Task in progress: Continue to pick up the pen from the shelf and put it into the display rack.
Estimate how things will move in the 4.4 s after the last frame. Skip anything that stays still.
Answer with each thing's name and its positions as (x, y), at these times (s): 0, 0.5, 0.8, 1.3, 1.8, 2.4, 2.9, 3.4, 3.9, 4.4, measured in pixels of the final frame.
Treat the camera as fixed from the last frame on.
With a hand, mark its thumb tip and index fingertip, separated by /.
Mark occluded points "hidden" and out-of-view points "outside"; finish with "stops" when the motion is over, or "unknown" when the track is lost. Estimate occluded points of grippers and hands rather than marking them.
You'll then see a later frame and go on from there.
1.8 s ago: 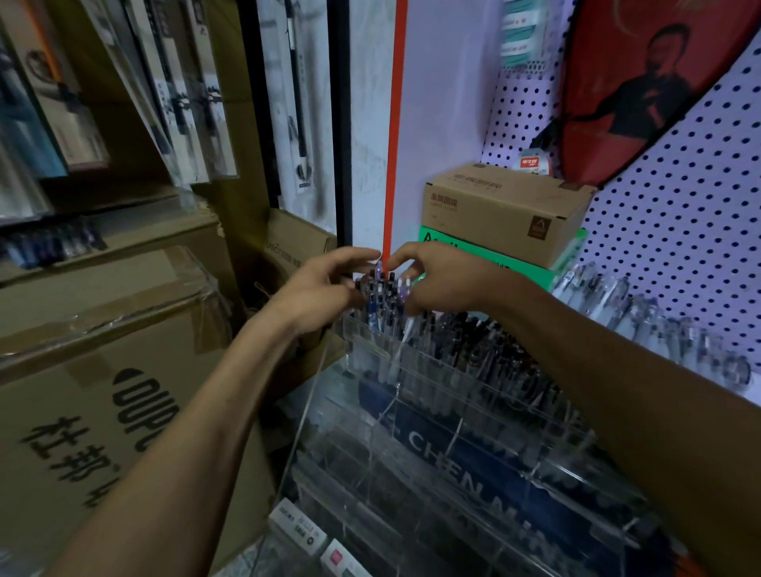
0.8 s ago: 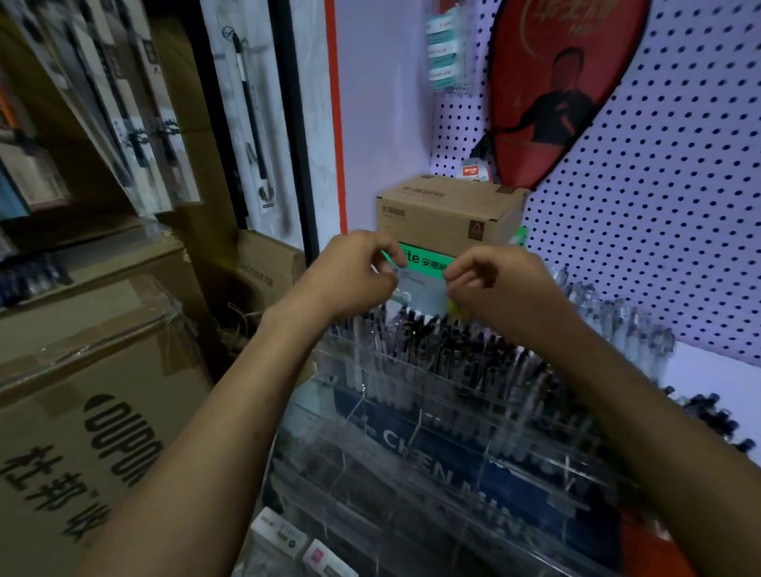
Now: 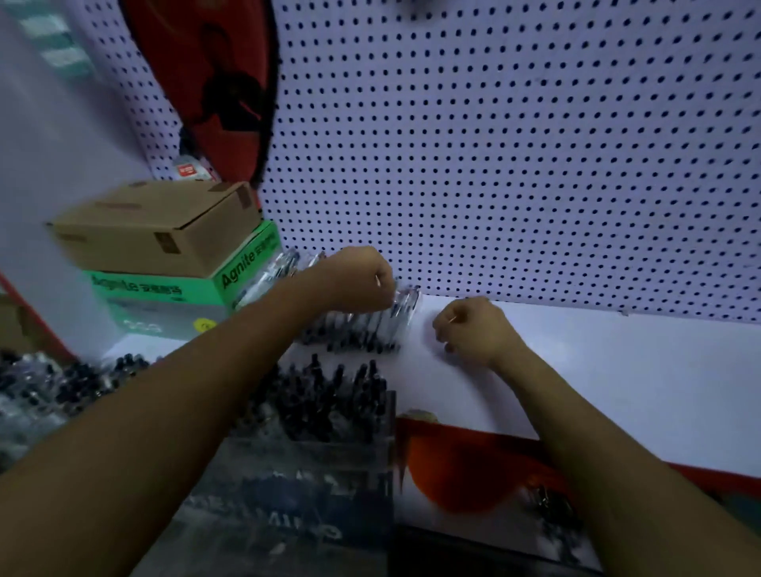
clear gel pen: hidden (420, 316) (418, 294) (393, 292) (393, 265) (311, 399) (303, 488) (322, 501) hidden hidden
clear gel pen: hidden hidden hidden (418, 331) (450, 333) (378, 398) (342, 500) (369, 505) (333, 567) hidden
left hand: (382, 292)/(383, 303) (428, 325)/(412, 306) (424, 309)/(405, 306) (393, 308)/(372, 315) (400, 273)/(382, 290) (291, 363)/(297, 380) (310, 476)/(314, 469) (326, 490)/(329, 465) (304, 494)/(312, 477) (379, 313)/(378, 318)
right hand: (445, 325)/(438, 336) (473, 320)/(462, 320) (473, 318)/(463, 324) (429, 324)/(421, 322) (448, 324)/(453, 311) (371, 362)/(383, 323) (361, 468)/(362, 462) (384, 488)/(371, 474) (386, 474)/(378, 474) (456, 335)/(452, 335)

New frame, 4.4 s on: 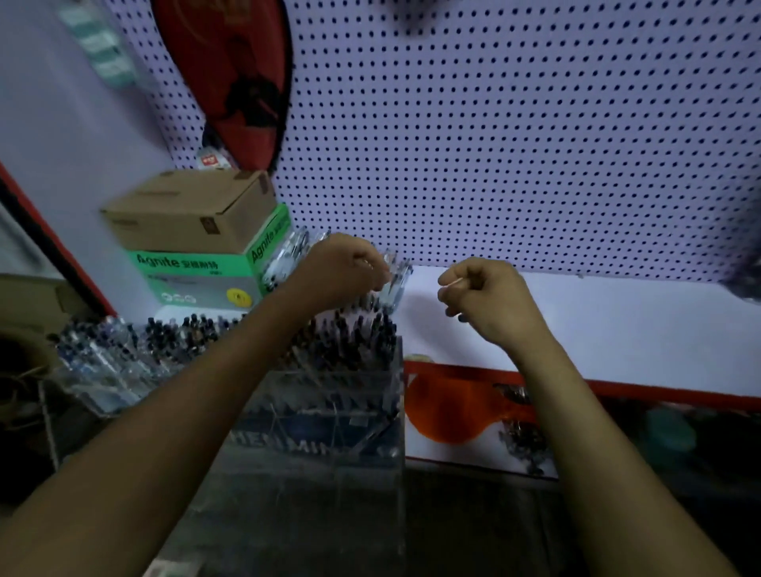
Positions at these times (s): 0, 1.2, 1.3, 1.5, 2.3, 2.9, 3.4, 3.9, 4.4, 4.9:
clear gel pen: hidden (428, 254) (434, 240) (435, 249) (350, 403) hidden hidden hidden hidden hidden
clear gel pen: hidden (437, 255) (442, 246) (453, 248) (399, 412) (378, 449) hidden hidden hidden hidden
clear gel pen: hidden hidden hidden hidden (457, 333) hidden hidden (456, 299) (459, 298) (467, 301)
clear gel pen: hidden hidden hidden hidden hidden hidden hidden hidden (420, 297) (426, 258)
left hand: (387, 273)/(387, 277) (435, 261)/(414, 268) (440, 252)/(413, 263) (432, 264)/(407, 269) (358, 398)/(349, 392) (347, 379)/(349, 372) (412, 273)/(410, 285) (410, 283)/(410, 283) (420, 295)/(412, 290) (427, 264)/(422, 257)
right hand: (444, 288)/(441, 287) (463, 272)/(455, 276) (465, 256)/(455, 260) (461, 226)/(451, 246) (408, 362)/(403, 365) (439, 336)/(427, 344) (455, 300)/(445, 306) (439, 297)/(444, 297) (456, 300)/(463, 291) (465, 303)/(474, 313)

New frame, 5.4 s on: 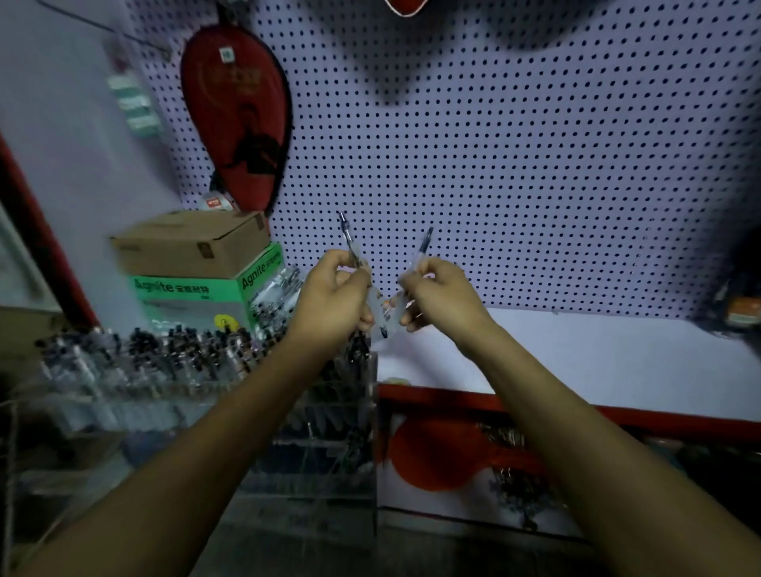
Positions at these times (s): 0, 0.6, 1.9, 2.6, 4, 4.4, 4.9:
clear gel pen: (410, 276) (341, 402) hidden hidden hidden hidden hidden
clear gel pen: (361, 272) (279, 406) hidden hidden hidden hidden hidden
clear gel pen: hidden hidden hidden (409, 319) (436, 366) (397, 320) (356, 391)
clear gel pen: hidden hidden hidden hidden (389, 288) (376, 285) (304, 423)
left hand: (365, 265)/(367, 273) (292, 409)/(279, 411) (366, 312)/(370, 316) (388, 330)/(378, 325) (386, 289)/(387, 291) (377, 276)/(381, 285) (307, 405)/(295, 417)
right hand: (403, 278)/(410, 285) (339, 397)/(358, 399) (423, 340)/(415, 345) (427, 323)/(417, 314) (426, 344)/(443, 350) (399, 286)/(403, 304) (361, 349)/(374, 348)

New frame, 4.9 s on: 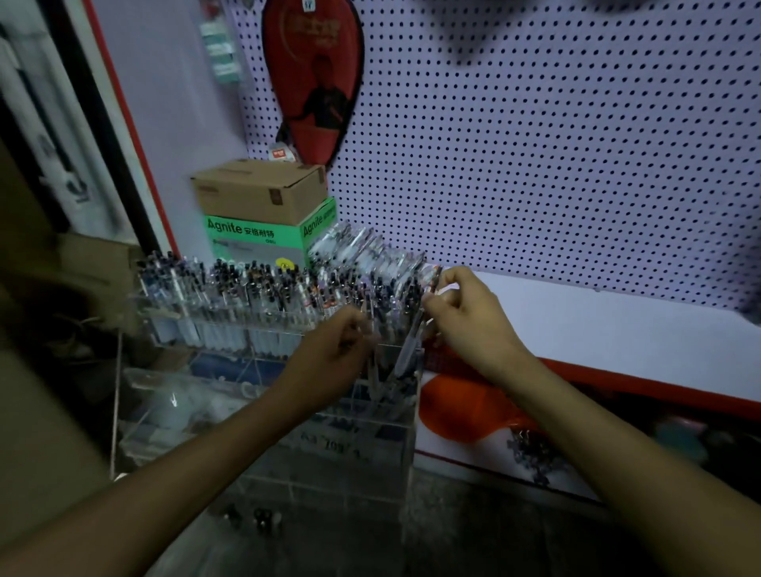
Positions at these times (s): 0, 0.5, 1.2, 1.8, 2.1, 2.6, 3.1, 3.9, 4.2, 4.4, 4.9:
clear gel pen: (416, 327) (400, 357) (391, 383) hidden hidden hidden hidden hidden hidden hidden hidden
clear gel pen: (371, 347) (355, 347) (376, 383) hidden hidden hidden hidden hidden hidden hidden hidden
clear pen with red label: hidden hidden hidden hidden hidden hidden hidden (426, 280) (426, 280) (432, 291) (464, 280)
left hand: (374, 333)/(364, 340) (365, 336)/(353, 327) (371, 384)/(367, 385) (387, 383)/(382, 364) (384, 385)/(379, 386) (382, 387)/(381, 394) (380, 348)/(388, 335) (411, 261)/(413, 265) (418, 263)/(421, 268) (417, 274)/(423, 275) (428, 288)/(427, 289)
right hand: (424, 291)/(435, 292) (397, 327)/(411, 336) (393, 360)/(397, 366) (398, 390)/(402, 368) (409, 362)/(405, 356) (419, 355)/(410, 343) (435, 326)/(430, 327) (448, 294)/(437, 281) (435, 284)/(421, 264) (451, 284)/(443, 277) (466, 283)/(469, 279)

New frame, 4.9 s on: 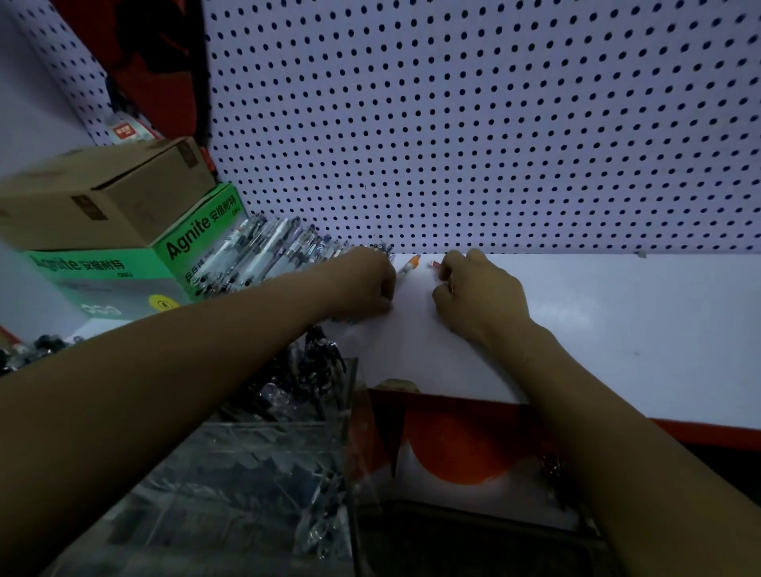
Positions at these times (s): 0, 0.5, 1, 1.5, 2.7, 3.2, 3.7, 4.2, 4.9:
clear pen with red label: (440, 274) (440, 295) (389, 226) (261, 347) (301, 561) hidden hidden hidden hidden
clear pen with orange band: (396, 278) (370, 252) (314, 217) (157, 383) (303, 504) stops
clear gel pen: hidden hidden hidden hidden hidden hidden hidden (368, 275) (378, 254)
clear gel pen: hidden hidden hidden hidden hidden hidden hidden (390, 293) (441, 281)
clear gel pen with black tip: hidden hidden hidden hidden hidden hidden hidden (379, 296) (404, 302)
left hand: (386, 298)/(386, 297) (373, 254)/(371, 251) (310, 229)/(316, 223) (168, 411)/(147, 434) (243, 497)/(248, 486) (276, 271)/(279, 278) (348, 261)/(347, 264) (377, 285)/(356, 284) (363, 268)/(357, 271)
right hand: (441, 280)/(447, 272) (440, 294)/(460, 311) (393, 227)/(384, 243) (254, 343)/(275, 336) (285, 443)/(288, 437) (392, 272)/(376, 278) (416, 286)/(401, 286) (395, 284)/(390, 278) (453, 282)/(457, 281)

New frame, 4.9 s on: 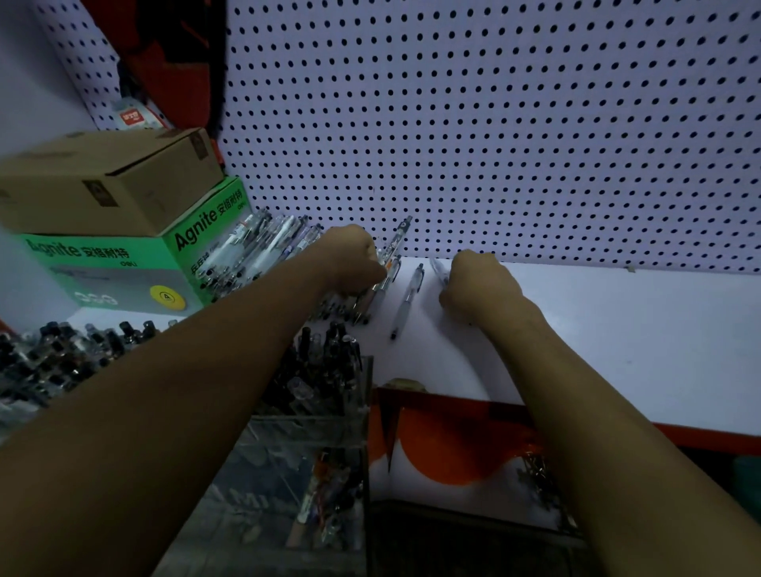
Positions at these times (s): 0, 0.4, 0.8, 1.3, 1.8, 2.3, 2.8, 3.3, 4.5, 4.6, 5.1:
clear gel pen: (386, 256) (377, 236) (346, 202) (190, 345) (216, 482) (268, 501) (272, 508) hidden hidden hidden hidden
clear gel pen: (446, 285) (469, 280) (434, 223) (303, 289) (301, 449) (297, 515) (296, 520) (299, 545) hidden hidden hidden
left hand: (371, 269)/(366, 272) (378, 249)/(373, 245) (351, 206)/(350, 210) (205, 365)/(193, 376) (238, 512)/(230, 453) (265, 503)/(269, 468) (273, 501)/(270, 492) (285, 529)/(288, 507) (265, 521)/(290, 477) (261, 512)/(278, 470) (308, 281)/(317, 273)
right hand: (457, 287)/(462, 286) (474, 287)/(468, 304) (427, 250)/(436, 240) (301, 328)/(304, 279) (286, 476)/(308, 450) (307, 481)/(288, 474) (313, 492)/(292, 495) (314, 501)/(289, 495) (367, 460)/(346, 451) (379, 428)/(358, 436) (440, 308)/(432, 316)

